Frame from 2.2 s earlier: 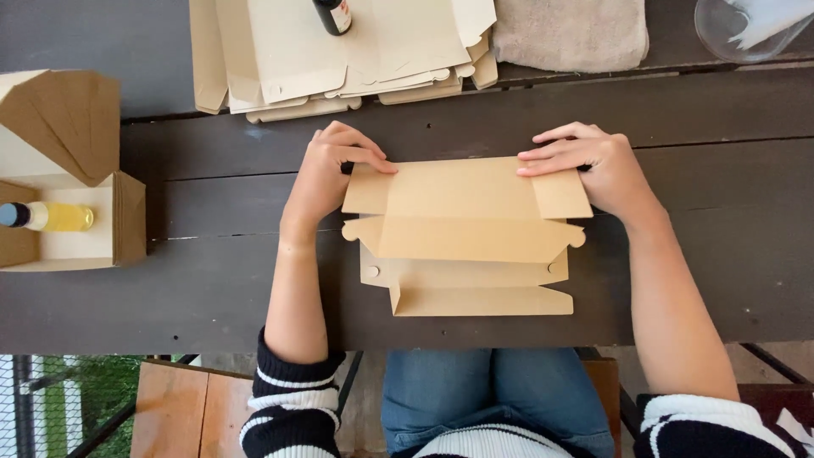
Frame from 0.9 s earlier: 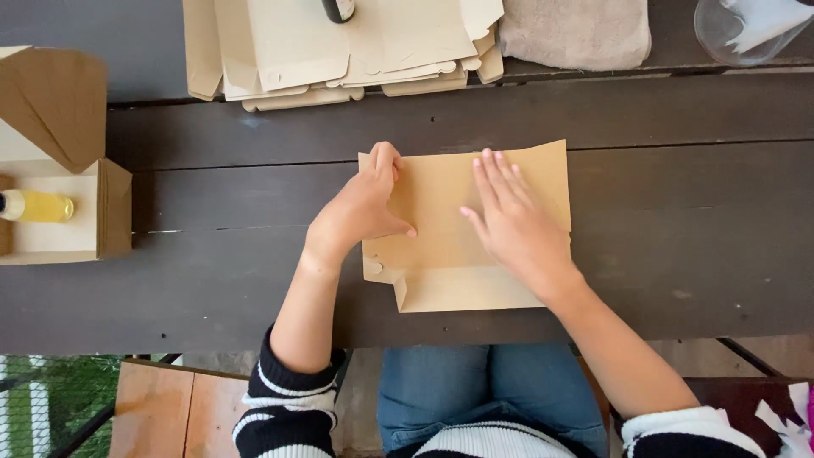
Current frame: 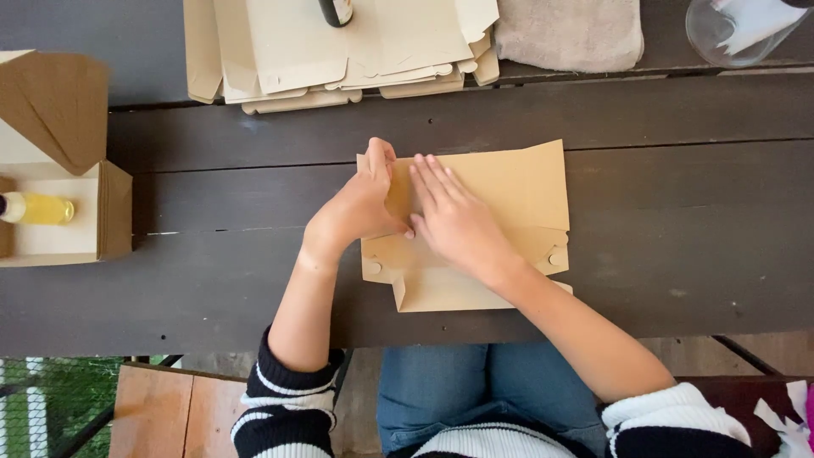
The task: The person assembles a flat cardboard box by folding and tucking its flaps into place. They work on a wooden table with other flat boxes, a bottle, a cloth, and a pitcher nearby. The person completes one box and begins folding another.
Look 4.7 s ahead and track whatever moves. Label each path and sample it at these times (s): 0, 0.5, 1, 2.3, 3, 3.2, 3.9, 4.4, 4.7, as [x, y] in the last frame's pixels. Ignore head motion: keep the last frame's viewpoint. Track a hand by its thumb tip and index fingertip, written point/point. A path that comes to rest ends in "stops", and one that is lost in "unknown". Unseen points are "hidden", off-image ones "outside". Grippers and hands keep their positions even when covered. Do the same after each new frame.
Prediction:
flat brown cardboard box blank: [464, 228] [465, 228] [466, 227] [502, 203] [478, 270] [460, 247] [451, 236] stops
left hand: [403, 233]/[395, 163] [402, 239]/[396, 169] [403, 165]/[390, 151] [392, 175]/[401, 142] [398, 184]/[413, 161] [354, 136]/[370, 134] [313, 117]/[346, 125] [379, 139]/[384, 128] [377, 137]/[378, 140]
right hand: [415, 220]/[413, 169] [502, 201]/[497, 162] [475, 280]/[436, 183] [595, 216]/[654, 148] [479, 149]/[477, 154] [505, 124]/[504, 132] [524, 111]/[514, 116] [521, 113]/[514, 116] [516, 115]/[507, 119]

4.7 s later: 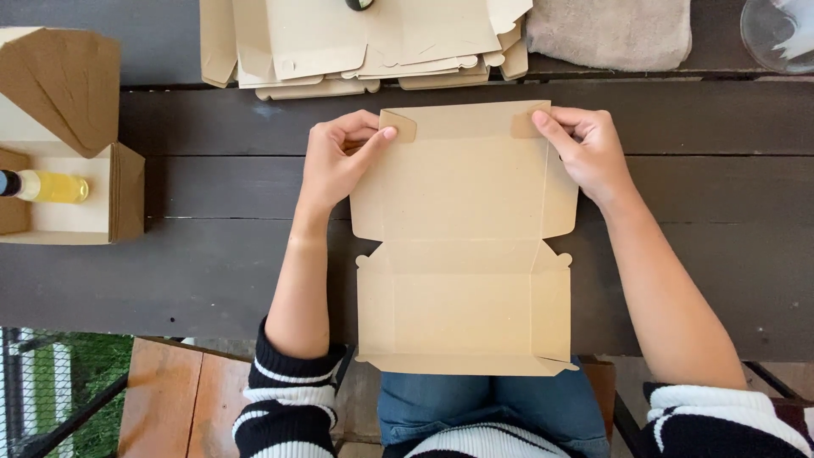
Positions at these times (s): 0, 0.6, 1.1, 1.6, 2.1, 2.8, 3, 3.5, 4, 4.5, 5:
left hand: [393, 134]/[393, 136] [387, 122]/[390, 136] [391, 120]/[384, 144] [404, 135]/[389, 147] [398, 147]/[383, 149] [400, 146]/[377, 154] [398, 148]/[378, 154] [398, 147]/[378, 153] [399, 148]/[380, 151] [400, 141]/[367, 156] [390, 142]/[374, 147]
right hand: [543, 114]/[533, 117] [541, 116]/[530, 118] [541, 110]/[530, 137] [545, 108]/[550, 146] [537, 126]/[534, 142] outside outside [407, 405]/[440, 399] [442, 399]/[488, 388] [515, 257]/[536, 226] [531, 114]/[524, 108]

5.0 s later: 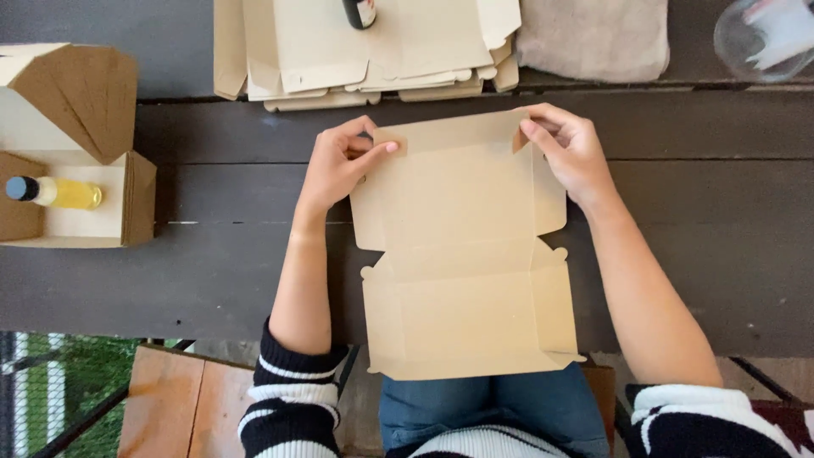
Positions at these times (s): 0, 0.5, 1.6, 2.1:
flat brown cardboard box blank: [463, 246] [460, 257] stops
left hand: [391, 148]/[376, 153] [405, 160]/[398, 160] [386, 156]/[394, 155] [385, 173]/[391, 157]
right hand: [522, 121]/[515, 116] [499, 145]/[502, 143] [520, 131]/[508, 147] [513, 160]/[507, 155]

